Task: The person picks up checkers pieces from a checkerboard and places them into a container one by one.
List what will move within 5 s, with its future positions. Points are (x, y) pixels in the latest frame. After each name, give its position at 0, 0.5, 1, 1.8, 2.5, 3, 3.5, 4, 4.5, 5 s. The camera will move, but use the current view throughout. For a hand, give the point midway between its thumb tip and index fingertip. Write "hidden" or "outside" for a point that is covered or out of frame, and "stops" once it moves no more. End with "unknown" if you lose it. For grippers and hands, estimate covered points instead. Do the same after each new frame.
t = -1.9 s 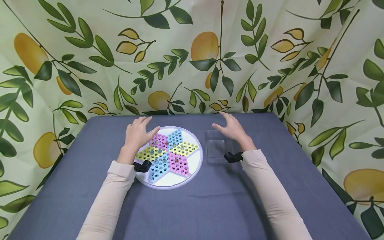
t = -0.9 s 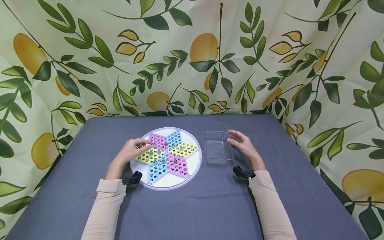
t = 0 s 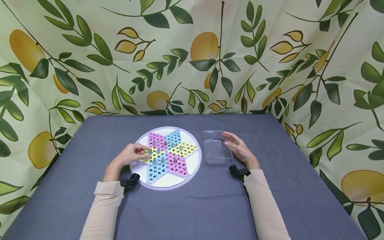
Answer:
blue glass marble: (150, 153) (150, 153) (150, 152) (160, 146) (174, 145) (188, 147) (195, 148) (203, 149) (204, 153) hidden
left hand: (150, 156) (151, 155) (150, 154) (161, 148) (175, 147) (189, 149) (197, 151) (205, 151) (207, 155) (207, 155)

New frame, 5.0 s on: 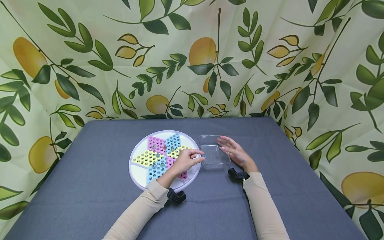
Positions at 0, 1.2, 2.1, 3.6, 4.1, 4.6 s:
left hand: (206, 158) (185, 147) (163, 142) (154, 147) stops

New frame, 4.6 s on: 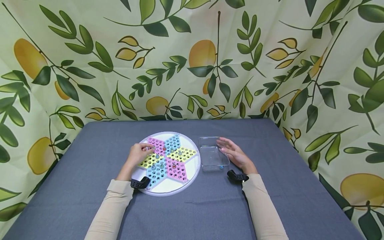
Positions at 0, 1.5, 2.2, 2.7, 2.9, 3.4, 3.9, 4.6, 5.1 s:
green glass marble: (155, 148) (171, 146) (182, 149) (192, 152) (195, 153) (201, 156) (204, 158) (214, 161) (221, 164)
left hand: (153, 149) (171, 148) (182, 151) (193, 154) (197, 155) (203, 158) (206, 161) (207, 161) (202, 157)

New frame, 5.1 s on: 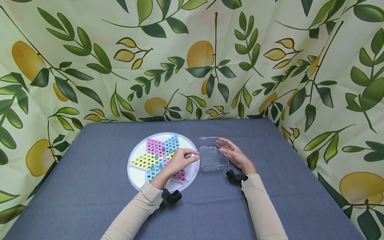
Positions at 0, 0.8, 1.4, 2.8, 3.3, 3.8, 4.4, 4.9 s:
blue glass marble: (156, 157) (156, 157) (156, 157) (156, 157) (156, 157) (157, 157) (158, 155) (163, 152)
left hand: (201, 158) (185, 155) (172, 151) (158, 156) (157, 158) (157, 160) (159, 157) (164, 154)

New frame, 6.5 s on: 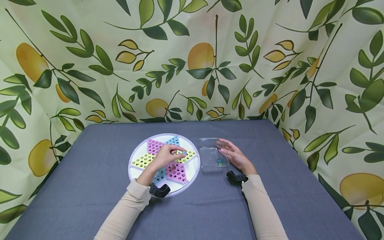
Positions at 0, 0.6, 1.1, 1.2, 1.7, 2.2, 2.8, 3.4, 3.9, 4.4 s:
blue glass marble: (184, 153) (191, 154) (195, 154) (195, 154) (199, 156) (202, 157) (203, 158) (204, 159) (216, 149) (216, 149)
left hand: (186, 155) (194, 156) (197, 157) (198, 157) (202, 158) (204, 159) (205, 161) (206, 162) (205, 161) (201, 158)

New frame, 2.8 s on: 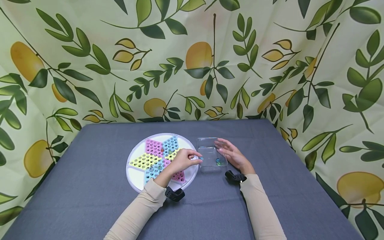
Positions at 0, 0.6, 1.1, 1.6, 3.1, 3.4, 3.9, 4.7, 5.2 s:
blue glass marble: (201, 158) (202, 159) (214, 150) stops
left hand: (204, 160) (204, 161) (204, 161) (199, 158) (180, 154) (177, 153) (171, 152) (166, 149) (165, 149)

